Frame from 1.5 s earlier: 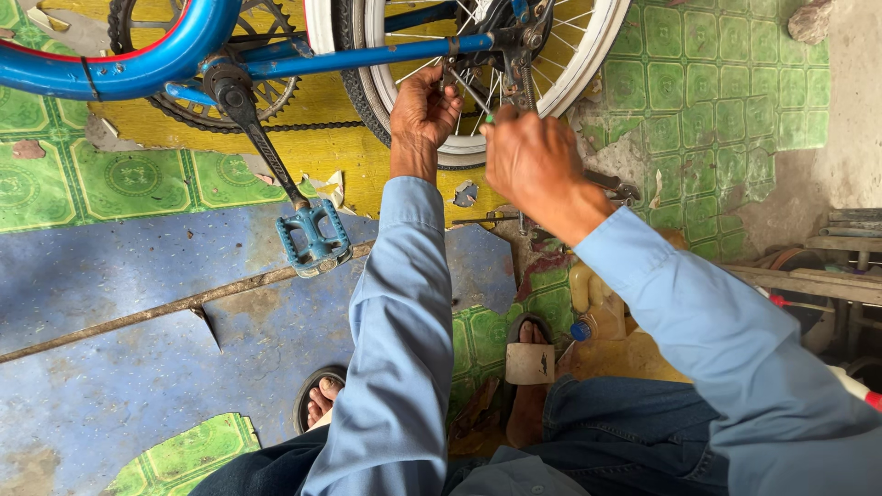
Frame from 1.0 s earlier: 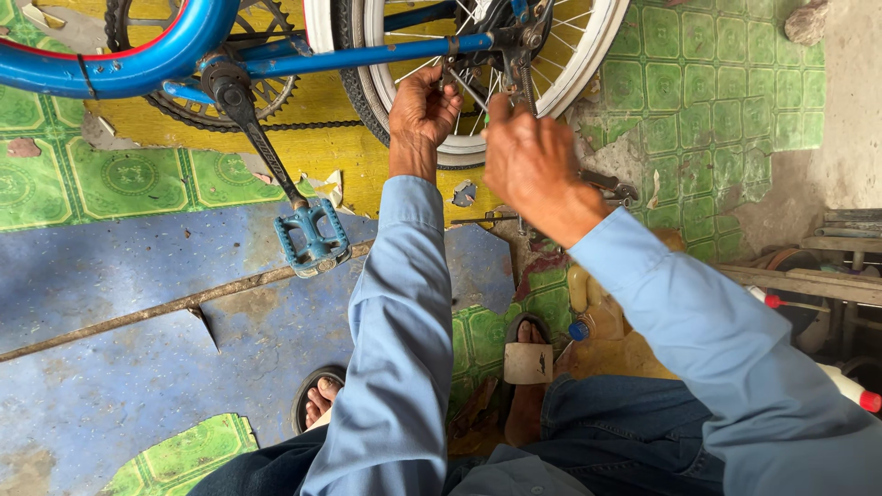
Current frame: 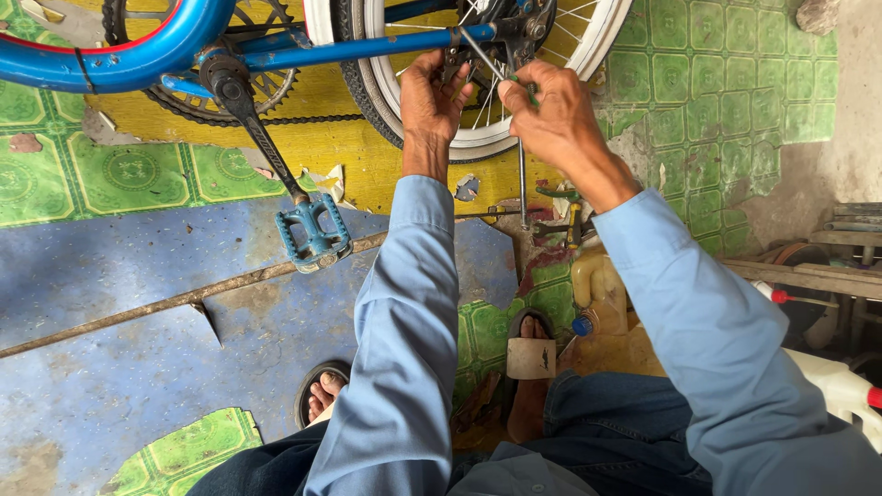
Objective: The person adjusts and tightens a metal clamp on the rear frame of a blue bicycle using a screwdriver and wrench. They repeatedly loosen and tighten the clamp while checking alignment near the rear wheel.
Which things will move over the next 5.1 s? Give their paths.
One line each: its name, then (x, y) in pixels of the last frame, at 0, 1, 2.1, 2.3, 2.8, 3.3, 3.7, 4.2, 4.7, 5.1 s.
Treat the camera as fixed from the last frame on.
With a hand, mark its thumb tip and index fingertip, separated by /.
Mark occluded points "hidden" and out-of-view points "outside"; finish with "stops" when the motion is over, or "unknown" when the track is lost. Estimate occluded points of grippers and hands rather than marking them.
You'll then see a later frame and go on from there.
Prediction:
green-handled screwdriver: (510, 87) (503, 104) (507, 104) (506, 101) (495, 96) (504, 100) (493, 95) (493, 102) (498, 104) (501, 106)
right hand: (505, 92)/(510, 94) (498, 115)/(512, 100) (502, 114)/(515, 100) (505, 114)/(517, 100) (494, 101)/(500, 126) (510, 117)/(526, 103) (493, 108)/(507, 116) (490, 104)/(501, 120) (507, 110)/(515, 103) (506, 103)/(508, 121)

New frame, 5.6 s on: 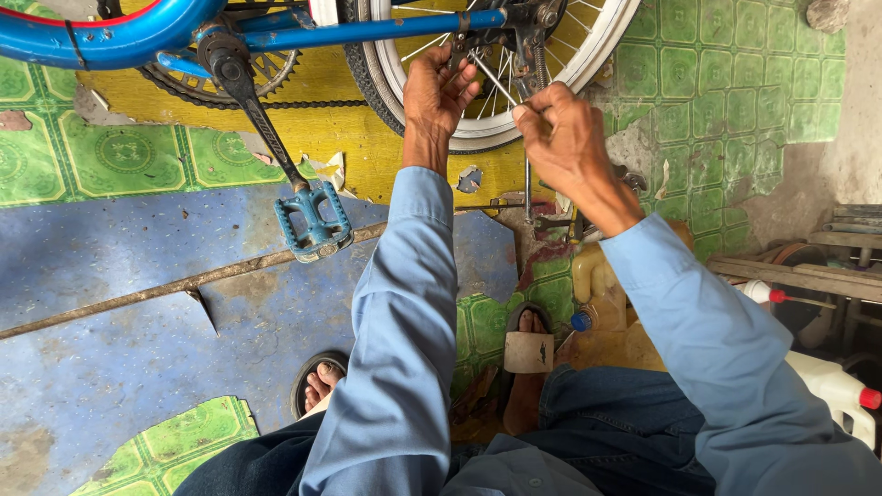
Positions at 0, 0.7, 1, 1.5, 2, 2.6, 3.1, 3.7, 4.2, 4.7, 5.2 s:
green-handled screwdriver: (520, 109) (514, 102) (499, 94) (509, 96) (512, 111) (508, 97) (502, 95) (509, 97) (522, 123) (490, 202) (474, 251)
right hand: (521, 110)/(528, 111) (515, 109)/(528, 98) (494, 103)/(513, 87) (519, 120)/(528, 90) (510, 111)/(516, 117) (507, 94)/(511, 122) (501, 111)/(509, 85) (510, 87)/(504, 95) (513, 125)/(509, 120) (486, 215)/(483, 208) (465, 263)/(460, 240)

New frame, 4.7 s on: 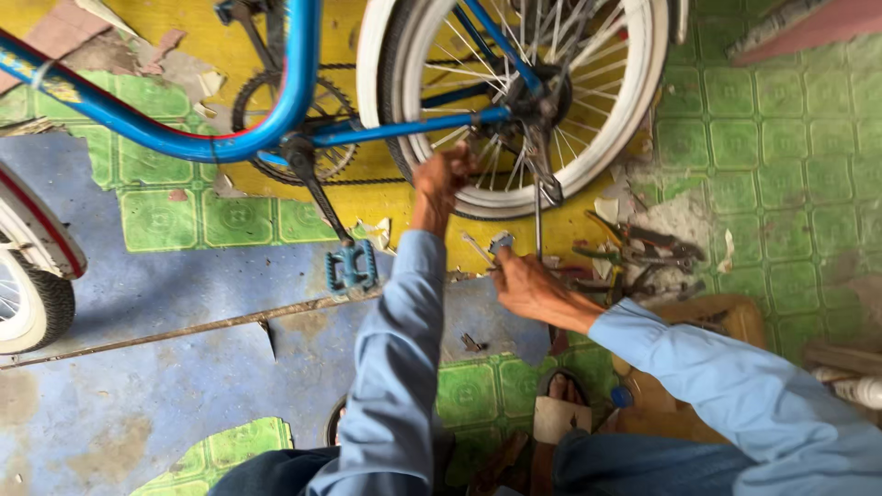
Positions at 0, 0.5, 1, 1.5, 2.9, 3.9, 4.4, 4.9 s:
green-handled screwdriver: (493, 263) (495, 310) (514, 308) (508, 305) (512, 303) (510, 295) stops
left hand: (463, 140)/(469, 144) (463, 148)/(468, 141) (475, 145)/(503, 137) (467, 141)/(496, 142) (466, 151)/(500, 142) (453, 151)/(452, 148) stops
right hand: (503, 277)/(503, 271) (495, 324)/(492, 301) (510, 316)/(513, 310) (511, 315)/(512, 309) (520, 319)/(508, 302) (479, 147)/(474, 151) (475, 147)/(470, 148) (471, 144)/(465, 150)

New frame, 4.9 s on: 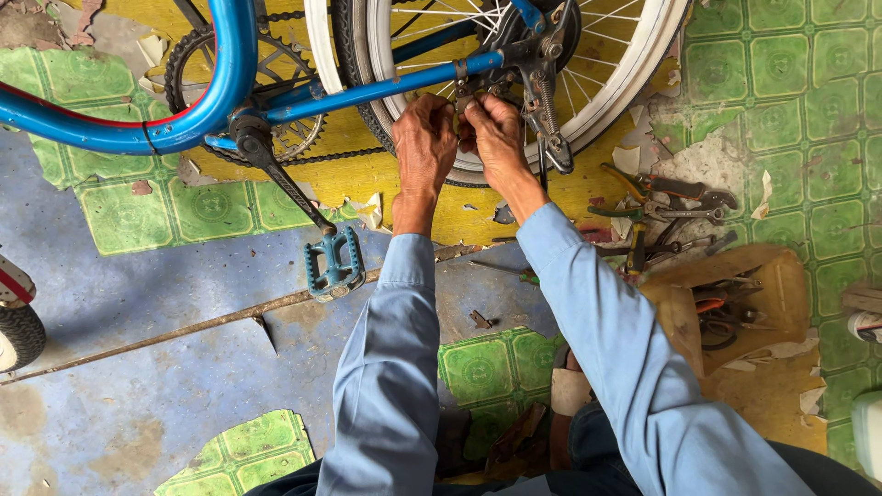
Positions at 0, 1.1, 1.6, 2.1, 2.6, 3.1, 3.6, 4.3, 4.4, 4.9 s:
right hand: (464, 97)/(457, 105) (467, 107)/(464, 106) (466, 105)/(462, 105) (467, 110)/(462, 106) (481, 106)/(468, 106) (464, 106)/(462, 104) stops

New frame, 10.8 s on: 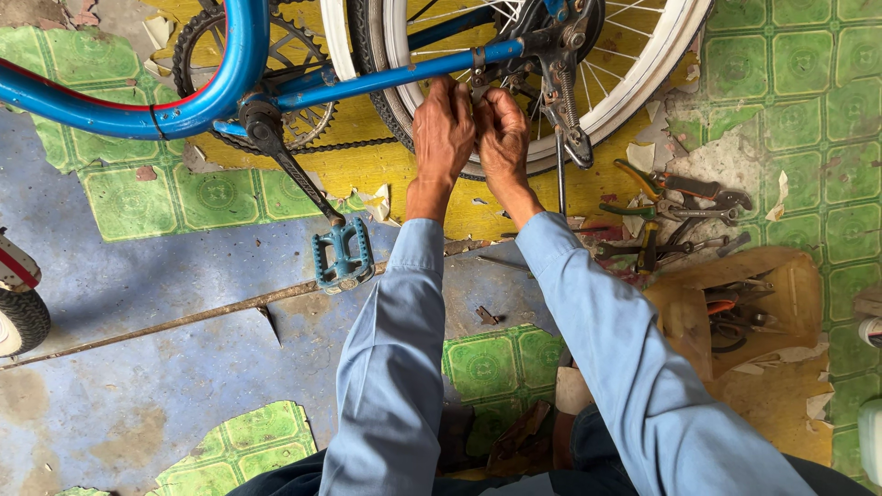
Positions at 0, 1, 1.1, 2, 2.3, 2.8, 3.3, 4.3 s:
small metal clamp piece: (477, 95) (477, 95) (477, 95) (478, 95) (477, 96) (478, 99) (461, 132) (472, 143)
left hand: (462, 82)/(459, 94) (458, 76)/(463, 105) (459, 76)/(462, 105) (460, 75)/(464, 106) (459, 88)/(463, 101) (444, 83)/(455, 112) (447, 107)/(453, 131) (464, 125)/(464, 145)
right hand: (478, 101)/(473, 103) (481, 102)/(476, 102) (481, 102)/(475, 103) (481, 100)/(476, 98) (480, 101)/(476, 98) (481, 101)/(476, 100) (471, 127)/(465, 122) (480, 133)/(483, 146)

